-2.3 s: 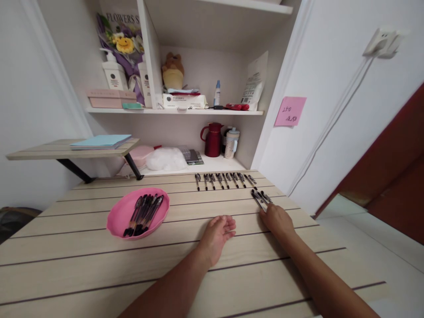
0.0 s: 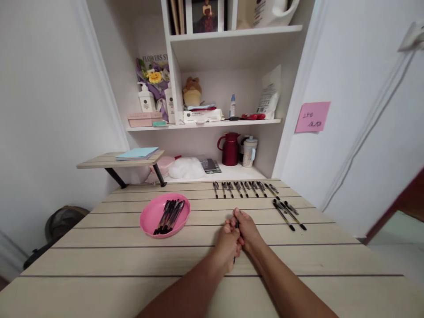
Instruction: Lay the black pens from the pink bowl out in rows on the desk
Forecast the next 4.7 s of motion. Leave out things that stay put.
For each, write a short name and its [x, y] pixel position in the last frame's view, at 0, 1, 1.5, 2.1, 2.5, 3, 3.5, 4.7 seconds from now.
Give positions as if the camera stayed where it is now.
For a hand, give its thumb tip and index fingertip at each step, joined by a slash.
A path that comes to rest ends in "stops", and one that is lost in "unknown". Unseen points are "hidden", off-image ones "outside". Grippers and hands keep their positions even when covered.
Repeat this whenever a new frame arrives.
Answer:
clear and black pen cap: [237, 217] [257, 204] [268, 203] stops
left hand: [242, 228]/[240, 227] [244, 231]/[246, 229] [245, 232]/[247, 229] [245, 233]/[247, 230] [245, 232]/[247, 230] [242, 227]/[244, 232] stops
right hand: [235, 209]/[235, 220] [254, 208]/[253, 210] [274, 209]/[272, 208] [271, 208]/[273, 209] [268, 207]/[270, 210] [244, 213]/[243, 226] [245, 213]/[239, 218] [249, 213]/[246, 213]

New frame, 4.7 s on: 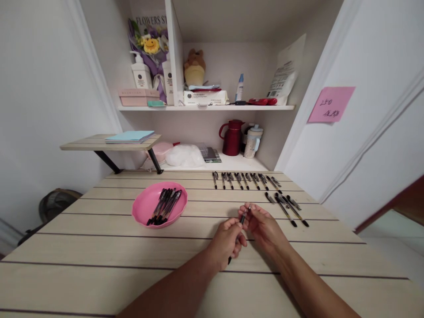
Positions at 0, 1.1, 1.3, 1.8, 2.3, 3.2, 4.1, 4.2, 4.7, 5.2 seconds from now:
black pen: [237, 238] [236, 238] [237, 238] [234, 224] [269, 204] [271, 204] [273, 208] stops
black pen: hidden hidden hidden hidden hidden hidden hidden hidden [234, 231] [235, 240]
left hand: [242, 223]/[245, 228] [242, 224]/[246, 228] [242, 224]/[246, 228] [231, 213]/[234, 214] [232, 213]/[238, 214] [235, 216]/[239, 217] unknown
right hand: [250, 206]/[247, 206] [277, 205]/[280, 209] [277, 205]/[280, 209] [237, 244]/[243, 253] [277, 216]/[279, 221] [268, 215]/[271, 220] [223, 223]/[223, 225] [223, 224]/[223, 225] [234, 206]/[231, 212] [243, 200]/[235, 202]

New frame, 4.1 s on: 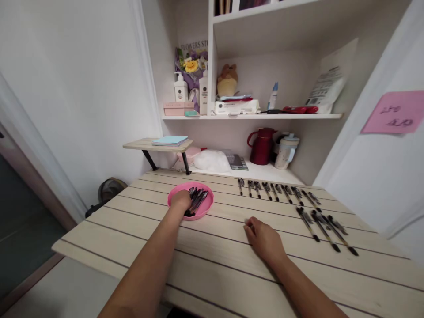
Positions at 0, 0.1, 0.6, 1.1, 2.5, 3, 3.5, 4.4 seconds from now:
black pen: hidden hidden [261, 234] [262, 242] stops
clear and black pen cap: hidden hidden [268, 216] [271, 217] [289, 207] stops
right hand: [248, 227]/[249, 229] [248, 228]/[248, 230] [262, 210]/[258, 216] [272, 206]/[263, 208] [292, 211]/[296, 212] unknown

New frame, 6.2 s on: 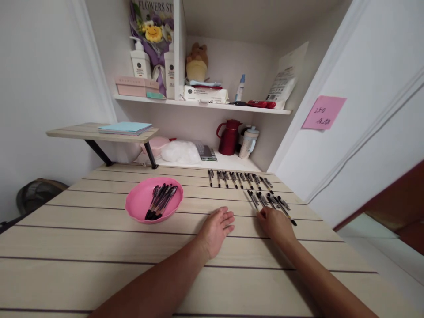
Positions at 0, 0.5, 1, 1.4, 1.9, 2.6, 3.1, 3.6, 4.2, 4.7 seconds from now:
black pen: hidden hidden hidden hidden hidden hidden [219, 222] [225, 226] [228, 231] [228, 231]
clear and black pen cap: hidden hidden hidden hidden hidden hidden [227, 203] [230, 203] [256, 191] [246, 193]
left hand: [222, 209]/[227, 209] [222, 209]/[229, 211] [223, 209]/[229, 211] [223, 210]/[227, 218] [181, 178]/[179, 188] [155, 202]/[154, 202] [226, 214]/[223, 217] [233, 216]/[232, 222] [234, 217]/[239, 225] [234, 217]/[238, 226]
right hand: [261, 213]/[262, 219] [259, 212]/[263, 217] [259, 213]/[263, 217] [229, 217]/[232, 224] [217, 218]/[220, 223] [217, 220]/[220, 225] [230, 204]/[227, 212] [231, 203]/[231, 211] [255, 193]/[255, 195] [249, 199]/[249, 196]

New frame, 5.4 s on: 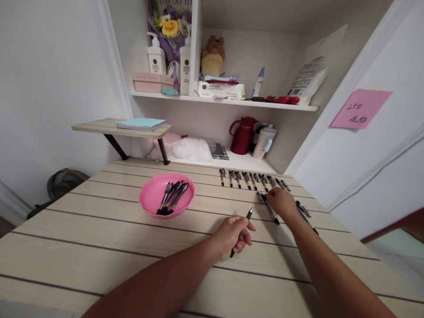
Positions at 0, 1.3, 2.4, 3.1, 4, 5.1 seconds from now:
black pen: [241, 233] [240, 232] [241, 233] [241, 233] [250, 208] [261, 206]
left hand: [248, 219]/[253, 230] [247, 217]/[251, 227] [248, 220]/[252, 230] [248, 220]/[252, 230] [230, 204]/[242, 209] [234, 206]/[245, 214]
right hand: [271, 196]/[269, 197] [254, 203]/[248, 207] [267, 206]/[267, 207] [278, 211]/[279, 215] [256, 226]/[257, 231] [266, 217]/[269, 218]

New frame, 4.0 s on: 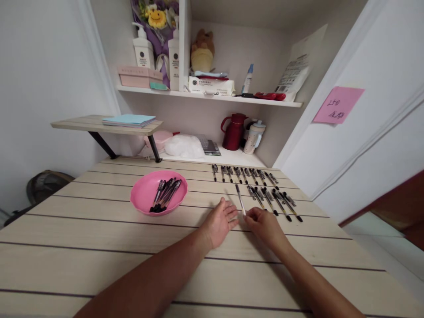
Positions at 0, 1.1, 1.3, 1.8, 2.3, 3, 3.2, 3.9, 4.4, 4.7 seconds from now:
black pen: [241, 201] [252, 199] stops
left hand: [222, 199]/[234, 203] [226, 200]/[236, 208] [227, 201]/[233, 206] [199, 180]/[200, 176] [161, 199]/[161, 196] [235, 213]/[231, 218] [233, 212]/[232, 216] [237, 216]/[235, 224] [236, 214]/[236, 220] [238, 215]/[237, 215]
right hand: [247, 218]/[248, 223] [256, 209]/[259, 210] [247, 217]/[249, 220] [227, 219]/[229, 222] [227, 220]/[229, 224] [226, 197]/[222, 200] [230, 195]/[226, 197] [234, 196]/[228, 204] [236, 197]/[227, 198] [236, 197]/[228, 200]

